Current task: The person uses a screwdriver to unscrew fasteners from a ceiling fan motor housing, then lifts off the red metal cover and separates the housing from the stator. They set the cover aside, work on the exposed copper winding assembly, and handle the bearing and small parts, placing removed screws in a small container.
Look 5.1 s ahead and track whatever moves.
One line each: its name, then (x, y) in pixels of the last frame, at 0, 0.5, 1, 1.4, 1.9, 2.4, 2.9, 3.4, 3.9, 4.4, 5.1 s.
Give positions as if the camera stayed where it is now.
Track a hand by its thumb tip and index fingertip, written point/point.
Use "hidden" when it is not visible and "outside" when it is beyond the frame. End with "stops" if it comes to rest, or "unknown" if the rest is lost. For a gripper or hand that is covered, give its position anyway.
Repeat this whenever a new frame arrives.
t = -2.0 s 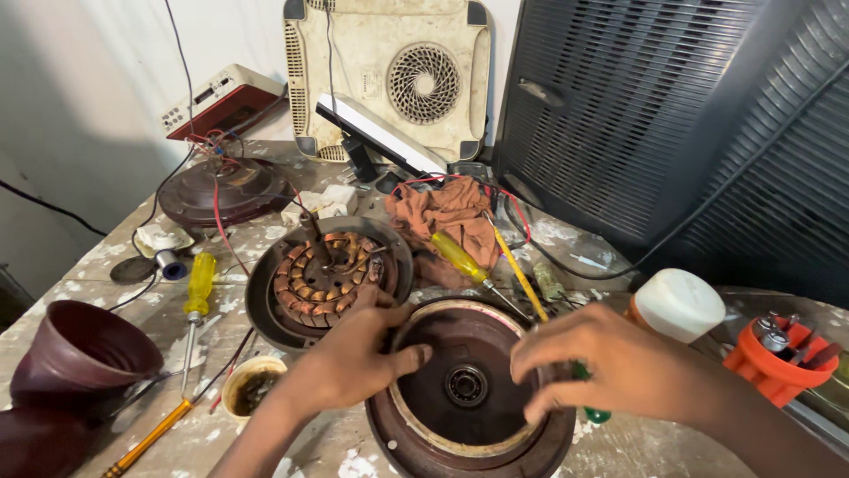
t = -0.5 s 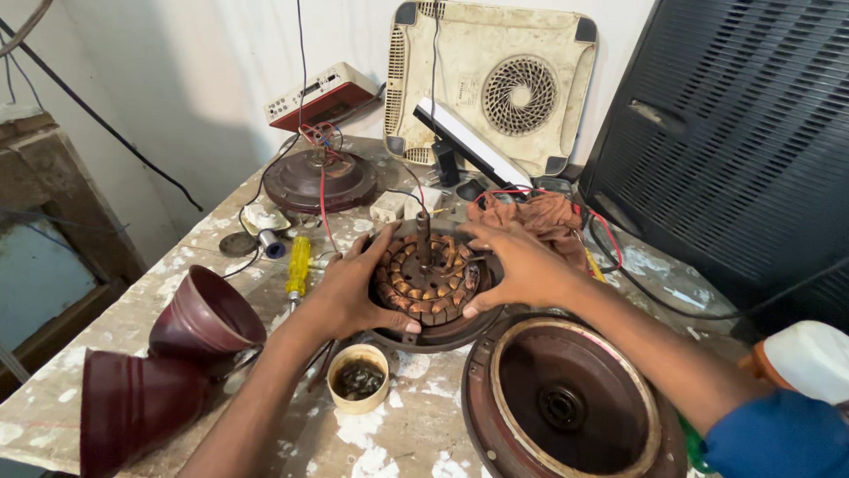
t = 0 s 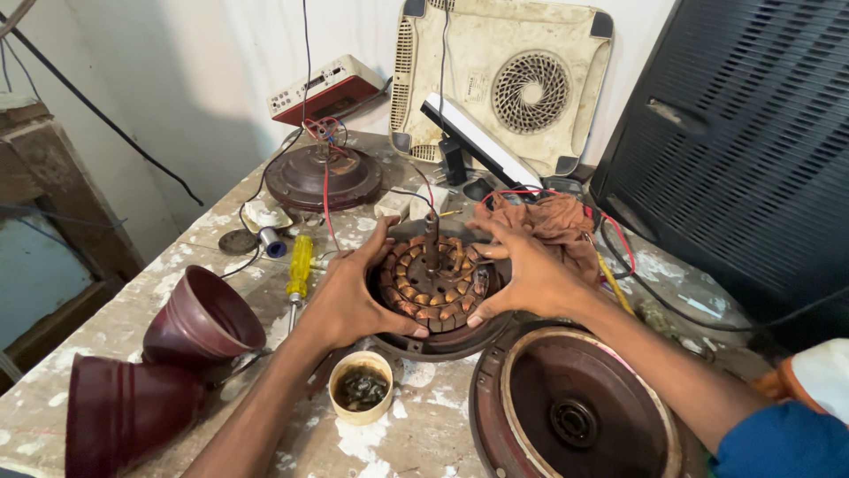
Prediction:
left hand: (419, 334)/(379, 215) (422, 334)/(366, 207) (421, 331)/(366, 207) (415, 324)/(370, 212) (432, 328)/(369, 217) (427, 336)/(374, 209) (414, 227)/(411, 208) (344, 208)/(343, 229) (375, 260)/(377, 250) (391, 272)/(378, 258) (390, 264)/(386, 251)
right hand: (477, 326)/(474, 221) (476, 325)/(474, 215) (476, 320)/(471, 217) (472, 314)/(461, 224) (481, 315)/(465, 223) (434, 284)/(450, 241) (453, 335)/(472, 221) (511, 248)/(513, 218) (496, 271)/(495, 249) (489, 300)/(487, 252) (486, 253)/(485, 241)

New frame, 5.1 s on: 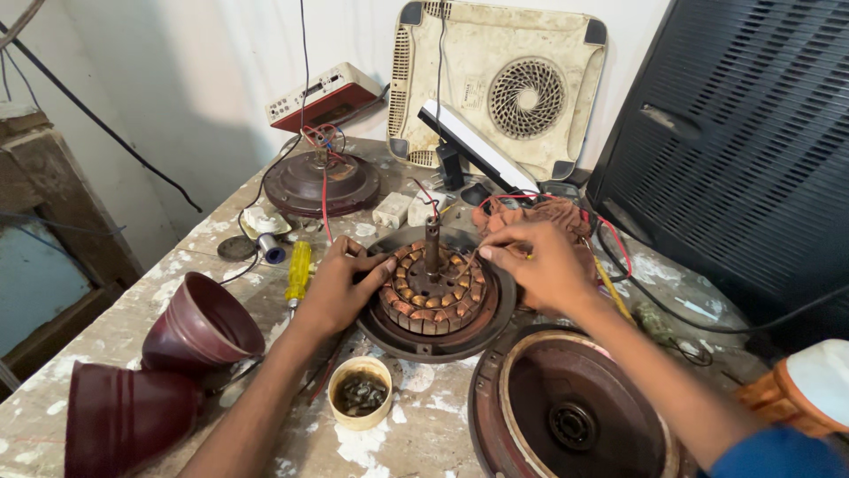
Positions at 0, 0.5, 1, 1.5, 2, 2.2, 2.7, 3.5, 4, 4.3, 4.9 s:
left hand: (389, 269)/(385, 256) (389, 269)/(386, 255) (391, 269)/(386, 256) (416, 286)/(413, 262) (410, 340)/(393, 235) (407, 337)/(395, 246) (411, 335)/(394, 252) (416, 336)/(397, 252) (415, 337)/(398, 249) (412, 334)/(392, 247) (396, 339)/(370, 247)
right hand: (485, 257)/(484, 246) (500, 275)/(501, 270) (488, 284)/(499, 273) (474, 277)/(474, 254) (472, 286)/(485, 274) (472, 294)/(485, 283) (470, 287)/(480, 271) (467, 284)/(472, 273) (465, 285)/(462, 272) (569, 274)/(560, 250) (662, 356)/(655, 335)

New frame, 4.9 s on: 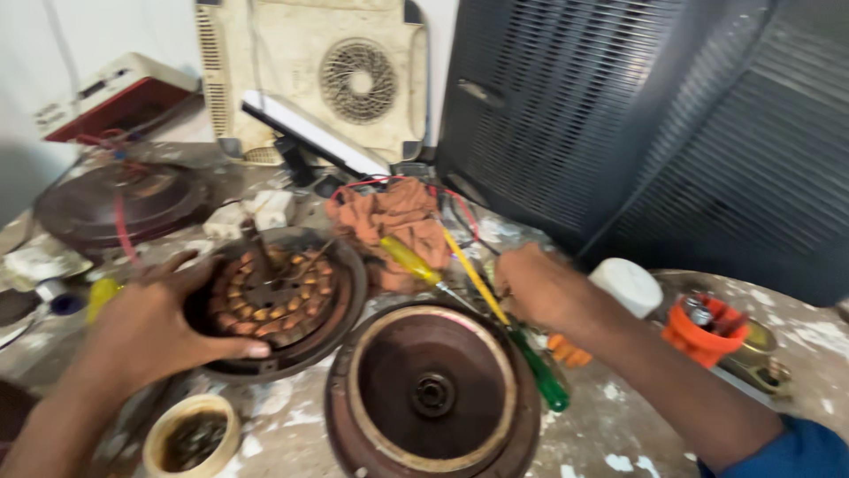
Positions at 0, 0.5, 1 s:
left hand: (255, 357)/(208, 262) (280, 354)/(241, 309) (456, 453)/(486, 320)
right hand: (512, 302)/(505, 285) (509, 342)/(508, 336) (549, 378)/(539, 360)

